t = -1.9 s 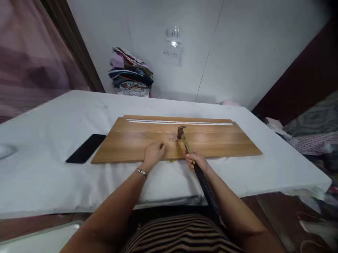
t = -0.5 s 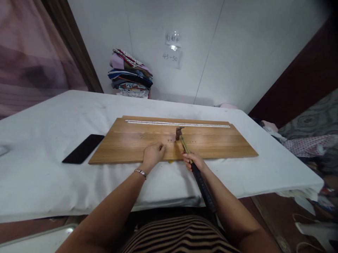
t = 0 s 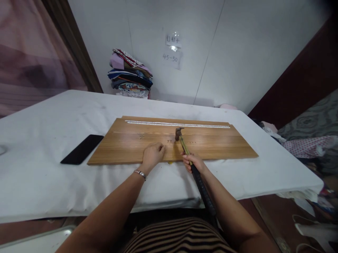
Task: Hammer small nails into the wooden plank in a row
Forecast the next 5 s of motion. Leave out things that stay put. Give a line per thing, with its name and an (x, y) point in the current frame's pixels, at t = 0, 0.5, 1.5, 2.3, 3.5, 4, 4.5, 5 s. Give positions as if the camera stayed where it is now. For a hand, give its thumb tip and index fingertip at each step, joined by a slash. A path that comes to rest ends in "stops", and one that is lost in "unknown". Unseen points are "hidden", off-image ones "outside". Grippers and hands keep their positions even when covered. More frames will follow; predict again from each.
claw hammer with black grip: (192, 166) (193, 166) (193, 167) (193, 166) (194, 165) (198, 164) stops
right hand: (183, 156)/(182, 154) (184, 156)/(183, 153) (183, 156)/(182, 155) (183, 156)/(182, 154) (184, 156)/(183, 154) (188, 156)/(185, 154) (191, 156)/(187, 153) (191, 157)/(187, 155)

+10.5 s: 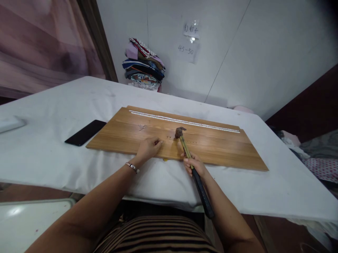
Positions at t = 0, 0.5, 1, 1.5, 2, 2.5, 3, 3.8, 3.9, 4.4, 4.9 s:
left hand: (161, 142)/(159, 146) (161, 142)/(159, 146) (162, 142)/(159, 146) (161, 142)/(160, 146) (162, 142)/(160, 146) (162, 142)/(160, 146) (162, 142)/(160, 146) (161, 142)/(159, 146) (161, 142)/(159, 146) (161, 141)/(159, 146) (158, 141)/(161, 139)

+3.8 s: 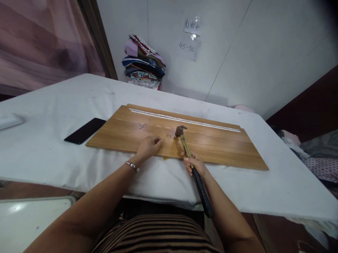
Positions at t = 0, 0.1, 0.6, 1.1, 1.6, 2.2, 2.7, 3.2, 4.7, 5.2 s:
left hand: (161, 141)/(159, 145) (161, 141)/(159, 145) (161, 140)/(159, 144) (158, 140)/(160, 138) (160, 139)/(161, 141) (158, 141)/(160, 138) (159, 141)/(161, 139) (161, 139)/(160, 143) (162, 139)/(158, 145) (162, 139)/(158, 145)

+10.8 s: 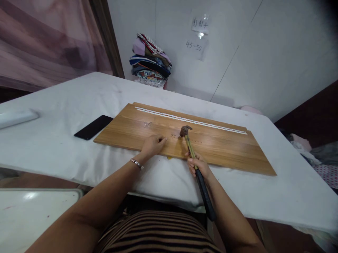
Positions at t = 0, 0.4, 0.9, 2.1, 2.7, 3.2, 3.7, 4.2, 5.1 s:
left hand: (166, 138)/(162, 144) (166, 138)/(162, 145) (166, 138)/(162, 144) (164, 137)/(163, 142) (163, 137)/(165, 138) (164, 136)/(160, 143) (166, 136)/(160, 145) (163, 136)/(163, 142) (188, 146)/(187, 144)

